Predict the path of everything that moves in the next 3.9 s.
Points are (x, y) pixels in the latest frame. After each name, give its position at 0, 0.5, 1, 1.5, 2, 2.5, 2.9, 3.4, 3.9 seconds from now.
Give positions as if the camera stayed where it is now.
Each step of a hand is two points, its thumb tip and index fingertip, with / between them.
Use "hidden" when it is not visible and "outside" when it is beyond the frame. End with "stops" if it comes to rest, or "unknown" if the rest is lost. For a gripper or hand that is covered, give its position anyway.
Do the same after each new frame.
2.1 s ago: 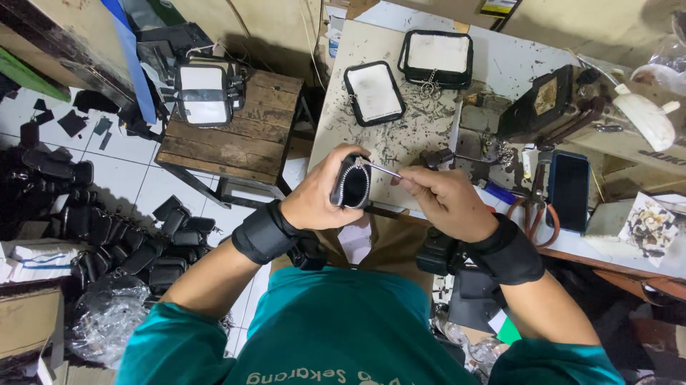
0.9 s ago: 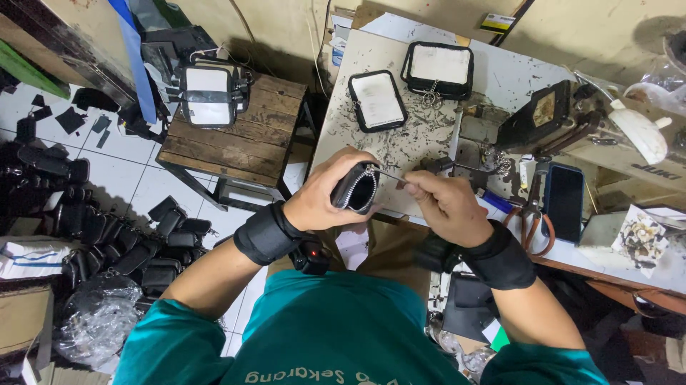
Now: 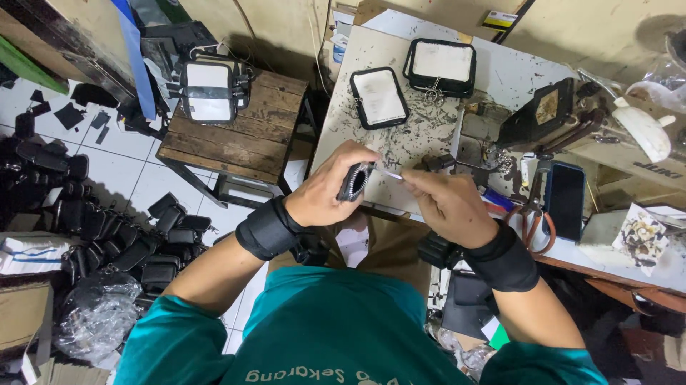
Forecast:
black zippered key pouch: (356, 182) (332, 156) (339, 156) (318, 142) (331, 151) (339, 162) (341, 169) (344, 177) (342, 170)
thin red-handled screwdriver: (400, 178) (404, 182) (441, 181) (416, 190) (387, 206) stops
left hand: (359, 187)/(378, 152) (365, 182)/(343, 123) (369, 179)/(348, 128) (352, 166)/(315, 111) (360, 176)/(333, 123) (365, 181)/(341, 136) (356, 178)/(346, 141) (357, 180)/(347, 149) (351, 174)/(340, 141)
right hand: (414, 185)/(396, 168) (415, 195)/(403, 185) (463, 170)/(451, 169) (418, 202)/(414, 202) (401, 232)/(392, 204) (399, 236)/(395, 209) (403, 229)/(399, 211) (408, 228)/(403, 216) (401, 229)/(398, 209)

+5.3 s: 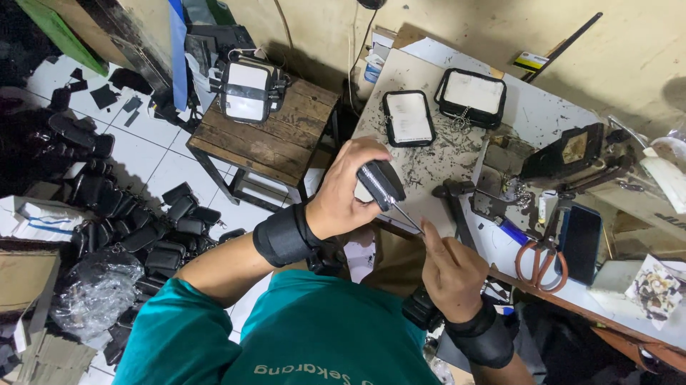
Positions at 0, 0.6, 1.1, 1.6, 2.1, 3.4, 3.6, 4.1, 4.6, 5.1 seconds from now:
black zippered key pouch: (381, 184) (384, 185) (383, 186) (388, 188) (387, 184) (378, 179) (377, 178) (375, 178) (376, 170) (359, 157)
thin red-handled screwdriver: (416, 225) (420, 226) (419, 226) (422, 227) (423, 225) (412, 224) (411, 224) (411, 225) (406, 213) (407, 207)
left hand: (389, 188)/(387, 157) (390, 199)/(392, 158) (382, 195)/(391, 157) (399, 193)/(396, 158) (393, 193)/(392, 152) (392, 187)/(379, 149) (392, 187)/(377, 148) (389, 185)/(374, 151) (398, 190)/(380, 142) (373, 162)/(373, 122)
right hand: (435, 237)/(425, 223) (439, 239)/(431, 225) (440, 240)/(429, 224) (438, 238)/(428, 218) (438, 238)/(431, 217) (428, 248)/(424, 232) (428, 248)/(423, 228) (428, 251)/(424, 231) (422, 245)/(421, 219) (436, 260)/(427, 221)

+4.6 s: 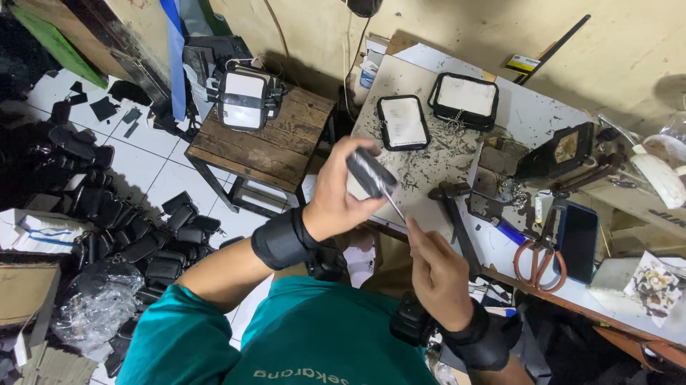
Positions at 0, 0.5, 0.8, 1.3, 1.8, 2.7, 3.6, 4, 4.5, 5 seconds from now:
black zippered key pouch: (370, 173) (353, 161) (355, 154) (362, 160) (360, 160) (362, 157) (351, 164) (354, 164) (355, 165) (361, 169)
thin red-handled screwdriver: (401, 215) (401, 209) (397, 211) (406, 189) (407, 191) (406, 188) (393, 204) (392, 205) (392, 205) (400, 209)
left hand: (391, 192)/(372, 145) (366, 165)/(365, 126) (346, 126)/(354, 132) (329, 133)/(367, 129) (326, 134)/(366, 129) (350, 148)/(347, 118) (374, 184)/(348, 134) (378, 183)/(349, 136) (379, 183)/(352, 138) (384, 189)/(362, 137)
right hand: (417, 247)/(415, 220) (431, 261)/(421, 222) (430, 267)/(417, 232) (447, 229)/(416, 198) (425, 213)/(405, 197) (433, 220)/(398, 188) (417, 235)/(403, 215) (416, 237)/(402, 217) (415, 233)/(401, 216) (421, 233)/(409, 219)

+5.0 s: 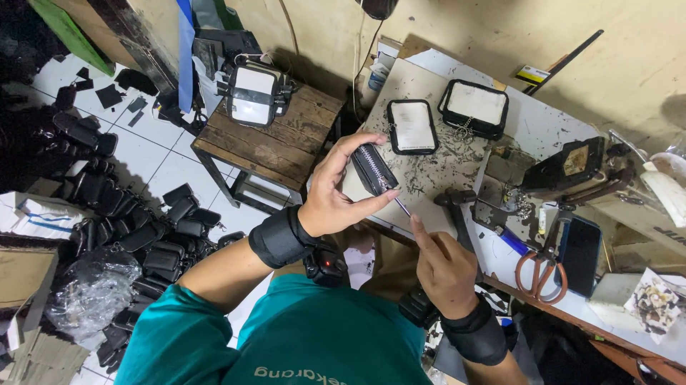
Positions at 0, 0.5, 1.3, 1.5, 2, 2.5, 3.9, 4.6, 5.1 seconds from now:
black zippered key pouch: (374, 169) (384, 180) (388, 182) (389, 183) (389, 181) (387, 179) (367, 164) (381, 139) (383, 137)
thin red-handled screwdriver: (407, 212) (412, 218) (415, 220) (415, 220) (415, 219) (413, 218) (439, 203) (427, 199) (414, 188)
left hand: (396, 191)/(377, 137) (404, 202)/(390, 148) (405, 204)/(391, 147) (407, 206)/(394, 150) (408, 203)/(392, 147) (407, 201)/(386, 146) (371, 153)/(380, 131) (370, 120)/(371, 109) (377, 116)/(367, 112)
right hand: (427, 237)/(417, 222) (436, 240)/(418, 225) (440, 243)/(423, 225) (440, 242)/(421, 226) (438, 242)/(421, 225) (432, 246)/(422, 231) (466, 235)/(454, 214) (402, 229)/(416, 201) (394, 204)/(395, 201)

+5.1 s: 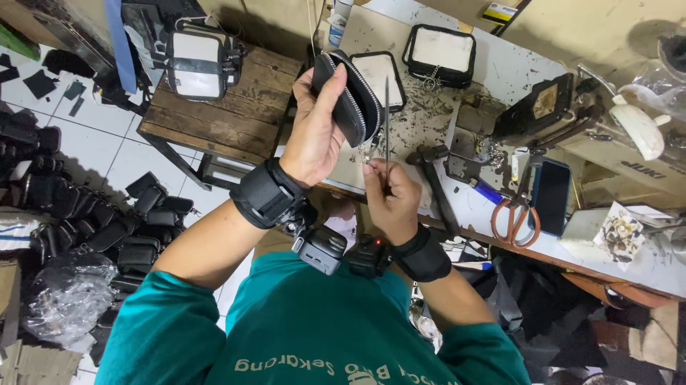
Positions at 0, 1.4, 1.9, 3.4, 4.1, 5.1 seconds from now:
black zippered key pouch: (347, 98) (365, 137) (343, 141) (349, 144) (338, 133) (354, 148)
thin red-handled screwdriver: (387, 152) (420, 107) (442, 160) (414, 182) (391, 195) (412, 196)
left hand: (337, 74)/(326, 71) (361, 106)/(366, 116) (353, 110)/(371, 98) (367, 108)/(366, 106) (345, 89)/(339, 110) (381, 176)/(378, 129)
right hand: (368, 171)/(369, 168) (422, 133)/(412, 119) (451, 178)/(442, 165) (446, 192)/(425, 180) (431, 209)/(406, 194) (436, 210)/(423, 193)

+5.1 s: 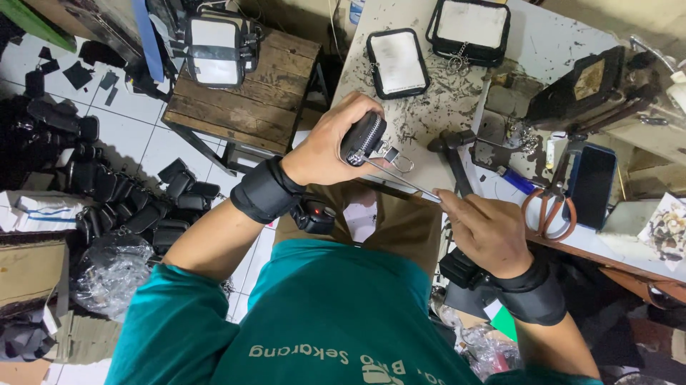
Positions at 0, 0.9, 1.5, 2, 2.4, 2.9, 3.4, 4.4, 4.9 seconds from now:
black zippered key pouch: (362, 138) (361, 144) (354, 132) (352, 127) (353, 142) (377, 148) (385, 155) (380, 155) (379, 157)
thin red-handled screwdriver: (422, 190) (420, 195) (464, 173) (491, 151) (490, 159) (492, 166) (498, 182) stops
left hand: (391, 168)/(387, 118) (382, 171)/(386, 130) (386, 143)/(376, 100) (381, 137)/(368, 92) (387, 154)/(368, 110) (407, 149)/(395, 115) (404, 158)/(403, 125) (398, 153)/(396, 126) (397, 158)/(398, 129)
right hand: (452, 204)/(437, 186) (463, 216)/(433, 196) (493, 199)/(481, 178) (488, 199)/(498, 162) (485, 199)/(491, 169) (430, 179)/(446, 145) (404, 162)/(407, 138) (405, 153)/(405, 145) (406, 155)/(402, 149)

